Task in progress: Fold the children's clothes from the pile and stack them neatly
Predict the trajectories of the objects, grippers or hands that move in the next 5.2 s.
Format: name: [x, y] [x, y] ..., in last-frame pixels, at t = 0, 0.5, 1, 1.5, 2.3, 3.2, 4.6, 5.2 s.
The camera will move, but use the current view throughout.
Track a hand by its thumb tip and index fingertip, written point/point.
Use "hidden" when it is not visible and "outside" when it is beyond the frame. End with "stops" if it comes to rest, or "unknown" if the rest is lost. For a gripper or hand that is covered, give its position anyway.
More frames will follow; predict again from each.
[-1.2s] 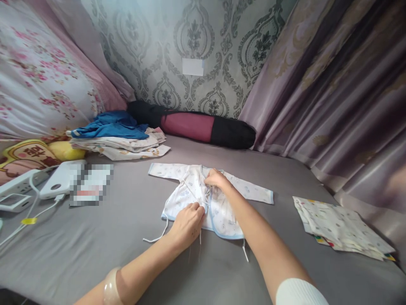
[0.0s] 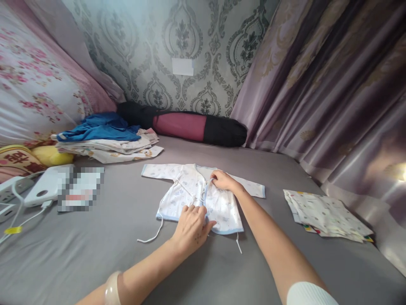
left hand: [212, 222]/[205, 220] [210, 221]/[206, 223] [194, 207]/[200, 197] [196, 210]/[197, 206] [230, 218]/[233, 209] [211, 207]/[208, 189] [197, 195]/[195, 184] [193, 195]/[191, 182]
right hand: [214, 180]/[211, 180] [214, 182]/[211, 181] [213, 177]/[210, 176] [206, 189]/[203, 177] [236, 193]/[230, 193] [208, 184]/[210, 175] [196, 165]/[195, 163] [196, 165]/[192, 164]

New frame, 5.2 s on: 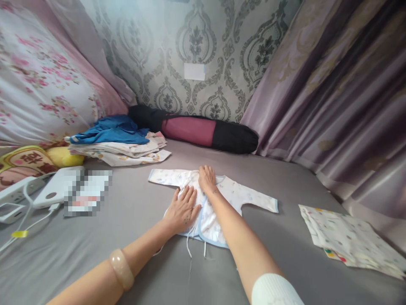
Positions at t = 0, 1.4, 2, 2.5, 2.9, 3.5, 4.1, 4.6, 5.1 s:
left hand: [200, 206]/[197, 191] [214, 228]/[214, 204] [222, 203]/[218, 204] [239, 201]/[239, 192] [242, 204]/[238, 189] [242, 204]/[238, 186] [240, 204]/[237, 188] [206, 189]/[207, 184] [203, 193]/[207, 180]
right hand: [203, 172]/[199, 172] [217, 222]/[221, 203] [255, 199]/[247, 196] [274, 203]/[278, 201] [271, 202]/[270, 203] [265, 178]/[264, 176] [250, 176]/[249, 174] [235, 176]/[236, 178] unknown

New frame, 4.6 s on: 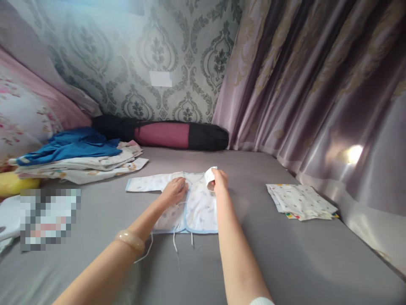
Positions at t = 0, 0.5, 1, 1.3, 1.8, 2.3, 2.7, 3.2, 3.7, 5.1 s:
left hand: [187, 186]/[188, 182] [185, 190]/[187, 177] [187, 190]/[189, 181] [188, 191]/[190, 182] [188, 191]/[190, 184] [188, 191]/[190, 183] [190, 192]/[190, 182] [191, 194]/[191, 183] [168, 181]/[169, 176] [137, 164]/[135, 167]

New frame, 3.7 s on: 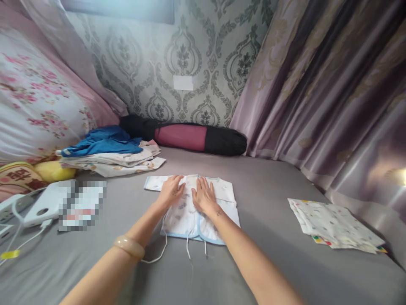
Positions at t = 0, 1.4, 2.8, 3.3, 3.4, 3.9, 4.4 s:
left hand: [184, 184]/[185, 178] [157, 164]/[154, 167] [196, 184]/[199, 180] [205, 188]/[201, 181] [205, 188]/[201, 181] [204, 190]/[202, 181] [204, 192]/[203, 181]
right hand: [194, 188]/[199, 179] [182, 187]/[188, 177] [212, 182]/[209, 183] [215, 187]/[215, 180] [216, 188]/[215, 181] [208, 192]/[207, 183] [212, 191]/[210, 182]

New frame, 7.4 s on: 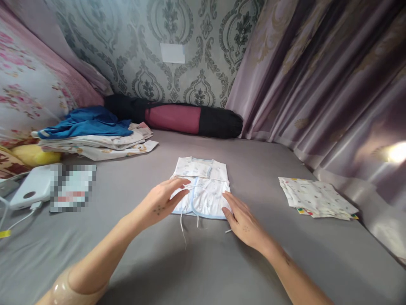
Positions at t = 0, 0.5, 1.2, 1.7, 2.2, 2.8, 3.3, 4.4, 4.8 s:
white baby shirt with blue trim: [198, 187] [198, 187] [198, 187] [197, 187] [199, 187] [198, 188] [199, 193] [201, 181] [201, 179]
right hand: [225, 210]/[221, 195] [222, 212]/[213, 198] [237, 205]/[232, 201] [230, 215]/[225, 207] [237, 213]/[225, 209] [241, 215]/[216, 208] [241, 219]/[217, 209] [232, 182]/[218, 171] [229, 178]/[217, 168]

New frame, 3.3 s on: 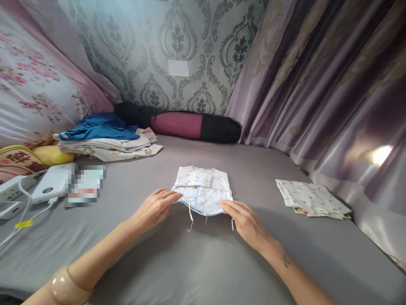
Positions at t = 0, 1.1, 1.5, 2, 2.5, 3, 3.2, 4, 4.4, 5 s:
white baby shirt with blue trim: [202, 190] [203, 180] stops
left hand: [170, 201]/[183, 197] [182, 173]/[188, 168] [183, 171]/[188, 168] [184, 168]/[186, 168] [182, 164]/[181, 164] [182, 163]/[180, 162] [195, 169]/[195, 165] [203, 180]/[204, 172] [199, 178]/[198, 171] [195, 177]/[196, 171]
right hand: [240, 214]/[218, 205] [231, 181]/[219, 171] [229, 179]/[218, 170] [229, 178]/[220, 169] [229, 173]/[228, 169] [231, 172]/[228, 170] [219, 171]/[216, 166] [207, 180]/[206, 171] [209, 180]/[208, 171] [212, 179]/[211, 171]

